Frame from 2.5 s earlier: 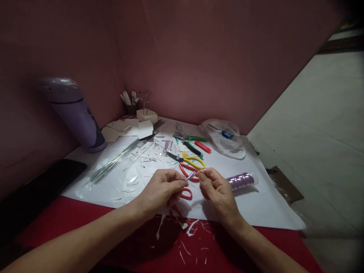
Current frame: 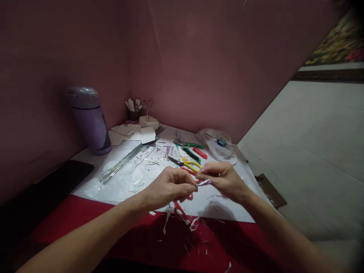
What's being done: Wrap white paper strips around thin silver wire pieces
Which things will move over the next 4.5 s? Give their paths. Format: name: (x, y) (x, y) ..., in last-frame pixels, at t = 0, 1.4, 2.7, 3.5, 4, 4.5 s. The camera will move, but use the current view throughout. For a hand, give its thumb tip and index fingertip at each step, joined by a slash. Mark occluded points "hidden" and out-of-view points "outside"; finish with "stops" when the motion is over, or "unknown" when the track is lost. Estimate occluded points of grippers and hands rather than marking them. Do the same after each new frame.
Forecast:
small purple-and-white wrapped wire piece: (203, 183) (195, 179) (195, 173) (193, 172) (196, 180) (196, 175)
left hand: (198, 189)/(197, 192) (188, 183)/(190, 190) (192, 177)/(189, 181) (193, 176)/(191, 183) (196, 184)/(196, 188) (194, 180)/(191, 187)
right hand: (197, 176)/(201, 184) (194, 202)/(196, 215) (202, 180)/(204, 159) (207, 168)/(203, 176) (199, 172)/(201, 183) (201, 172)/(199, 180)

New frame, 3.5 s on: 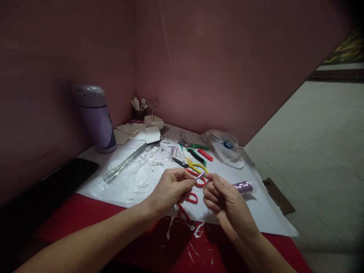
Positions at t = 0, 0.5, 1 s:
small purple-and-white wrapped wire piece: (200, 176) (203, 184) (203, 179)
left hand: (200, 181)/(197, 187) (204, 189)/(203, 193) (201, 185)/(198, 192)
right hand: (215, 173)/(210, 180) (206, 177)/(208, 188) (209, 176)/(206, 184)

